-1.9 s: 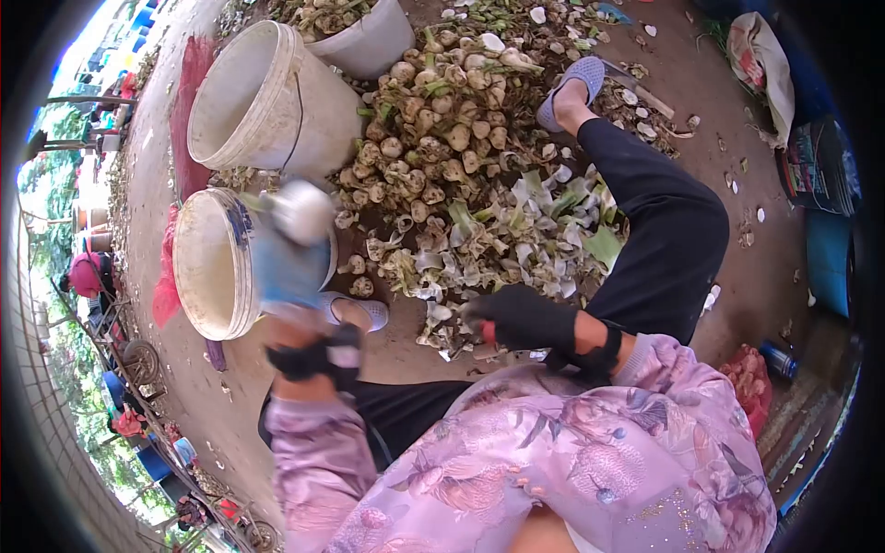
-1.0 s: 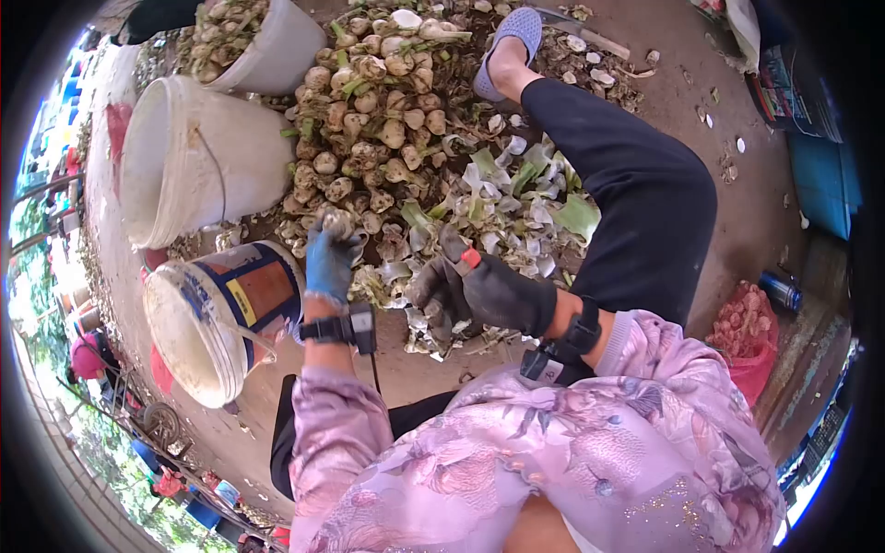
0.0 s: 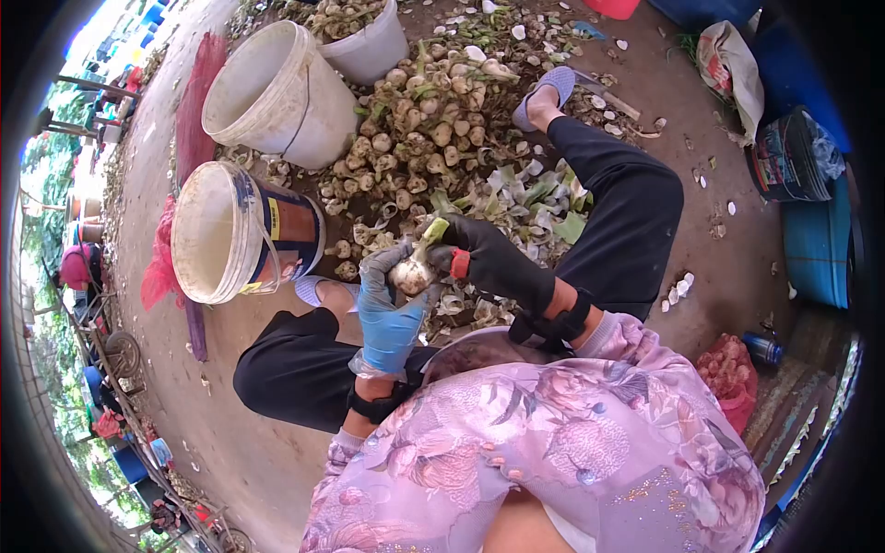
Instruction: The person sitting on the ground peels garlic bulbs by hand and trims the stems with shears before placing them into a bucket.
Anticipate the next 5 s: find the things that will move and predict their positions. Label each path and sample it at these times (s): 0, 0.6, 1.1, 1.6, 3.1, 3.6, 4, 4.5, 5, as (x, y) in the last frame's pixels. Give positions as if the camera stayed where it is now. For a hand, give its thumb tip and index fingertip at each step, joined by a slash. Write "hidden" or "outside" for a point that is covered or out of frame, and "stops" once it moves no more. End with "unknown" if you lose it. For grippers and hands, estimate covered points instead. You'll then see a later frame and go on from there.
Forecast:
small cutting tool with red handle: (456, 263) (463, 251) (451, 272) (467, 265) (484, 218) (499, 219) (489, 224) (473, 219) (455, 253)
garlic bulb with green stem: hidden hidden hidden hidden hidden hidden (403, 193) (411, 208) (425, 261)
left hand: (432, 286)/(407, 254) (405, 248)/(403, 244) (412, 257)/(413, 247) (399, 247)/(405, 240) (461, 207)/(460, 199) (449, 255)/(452, 252) (405, 210)/(407, 192) (421, 217)/(406, 203) (443, 268)/(422, 243)
right hand: (433, 256)/(427, 252) (455, 262)/(445, 257) (432, 276)/(435, 263) (455, 279)/(451, 264) (476, 203)/(454, 233) (483, 199)/(465, 256) (471, 220)/(456, 237) (466, 205)/(455, 213) (444, 255)/(440, 239)

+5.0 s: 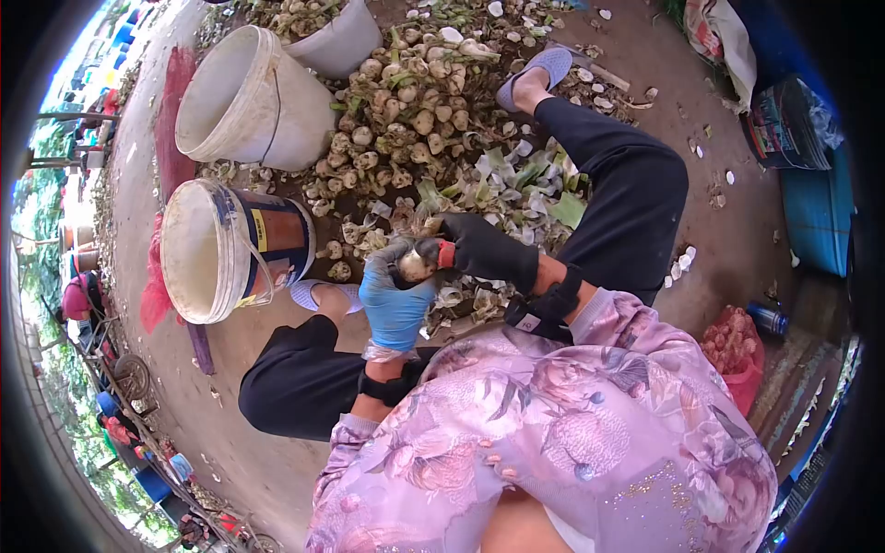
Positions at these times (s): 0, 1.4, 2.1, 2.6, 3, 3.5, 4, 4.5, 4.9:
small cutting tool with red handle: (444, 254) (441, 254) (441, 286) (445, 266) (456, 248) (450, 235) (429, 251) (454, 242) (447, 245)
garlic bulb with green stem: (413, 265) (407, 274) (408, 284) (382, 248) (189, 101) hidden hidden hidden hidden
garlic bulb with green stem: (354, 232) (354, 232) (354, 232) (354, 232) (354, 232) (349, 223) (403, 262) (403, 274) (410, 264)
left hand: (434, 271)/(408, 247) (401, 267)/(389, 258) (408, 275)/(402, 265) (340, 235)/(360, 223) (272, 162)/(288, 163) (357, 225)/(346, 219) (424, 272)/(398, 242) (392, 260)/(408, 239) (393, 249)/(391, 243)
right hand: (433, 257)/(428, 240) (420, 259)/(417, 252) (441, 282)/(440, 274) (435, 266)/(434, 255) (443, 244)/(448, 242) (435, 229)/(441, 233) (408, 243)/(421, 243) (434, 256)/(423, 251) (439, 264)/(433, 264)

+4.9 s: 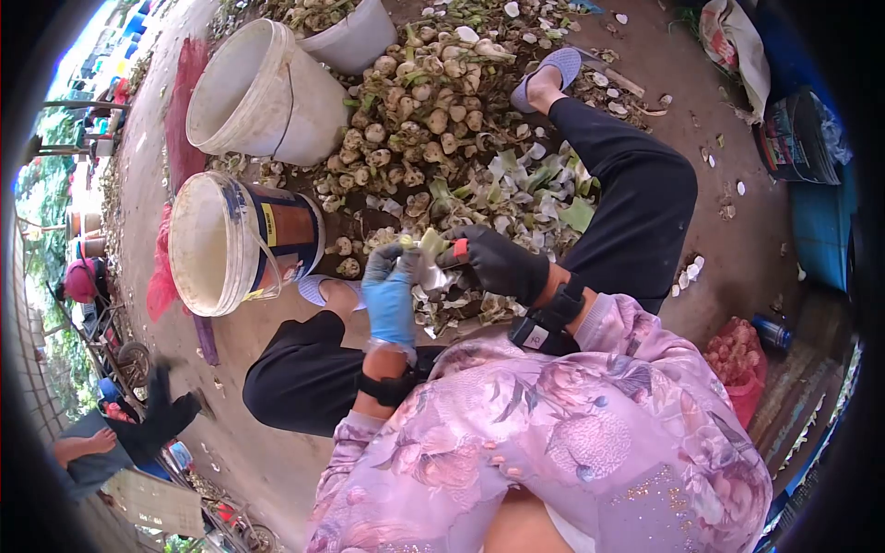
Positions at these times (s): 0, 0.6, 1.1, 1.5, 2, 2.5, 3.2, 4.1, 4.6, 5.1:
small cutting tool with red handle: (459, 249) (525, 216) (449, 281) (497, 251) (471, 250) (461, 246) (453, 249) (478, 249) (484, 225) (451, 277)
garlic bulb with green stem: (422, 267) (384, 249) (416, 268) (415, 256) (187, 75) hidden hidden hidden hidden hidden
large garlic bulb with green stem: (380, 239) (380, 239) (380, 239) (380, 239) (380, 239) (370, 240) (394, 255) (405, 282) (406, 258) (417, 279)
left hand: (405, 251)/(402, 244) (360, 244)/(376, 230) (422, 270)/(415, 252) (389, 255)/(394, 246) (155, 146)/(203, 117) (364, 247)/(363, 246) (408, 261)/(396, 243) (385, 258)/(407, 237) (390, 251)/(391, 241) (413, 273)/(411, 248)
right hand: (450, 268)/(445, 267) (487, 234)/(477, 227) (441, 283)/(451, 269) (498, 254)/(497, 240) (460, 249)/(454, 241) (452, 242)/(449, 237) (420, 252)/(411, 229) (452, 263)/(441, 261) (477, 221)/(472, 220) (435, 274)/(445, 259)

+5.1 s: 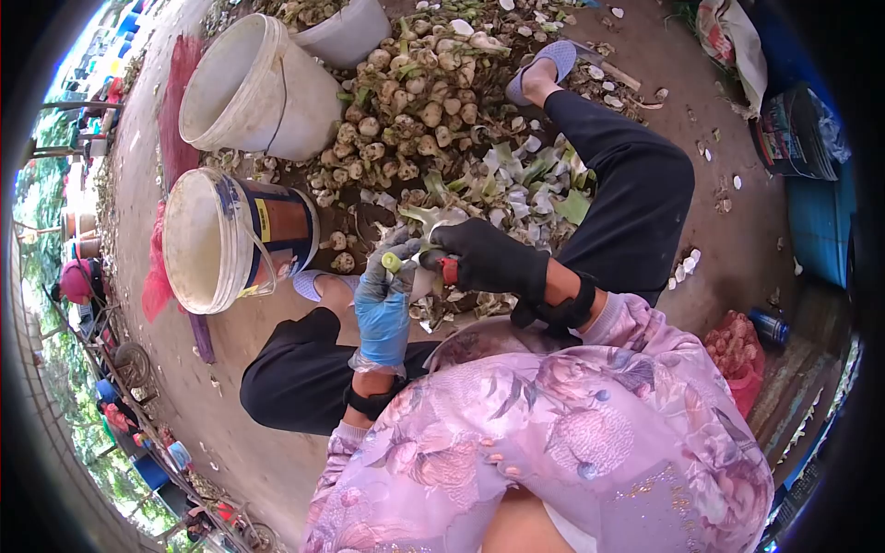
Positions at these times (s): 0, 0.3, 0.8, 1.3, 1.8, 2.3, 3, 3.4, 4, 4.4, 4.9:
small cutting tool with red handle: (447, 270) (479, 256) (486, 247) (474, 235) (461, 225) (456, 212) (473, 249) (470, 250) (473, 267) (468, 256) (501, 170)
large garlic bulb with green stem: (412, 272) (403, 270) (406, 252) (172, 233) hidden hidden hidden hidden hidden hidden hidden
small garlic bulb with green stem: (337, 241) (337, 241) (337, 241) (337, 241) (360, 232) (399, 219) (416, 265) (409, 278) (404, 309) (397, 315) (383, 336)
left hand: (408, 266)/(406, 241) (385, 263)/(390, 241) (374, 263)/(382, 241) (200, 252)/(224, 218) (345, 241)/(333, 239) (410, 218)/(392, 202) (437, 276)/(417, 242) (382, 248)/(433, 252) (364, 295)/(412, 273) (361, 327)/(395, 274) (364, 334)/(394, 294)
right hand: (431, 267)/(440, 252) (471, 257)/(479, 249) (477, 248)/(477, 239) (455, 235)/(454, 232) (445, 218)/(448, 223) (435, 207)/(434, 208) (445, 253)/(442, 251) (444, 260)/(438, 260) (449, 288)/(429, 280) (451, 308)/(433, 286) (469, 180)/(445, 178)

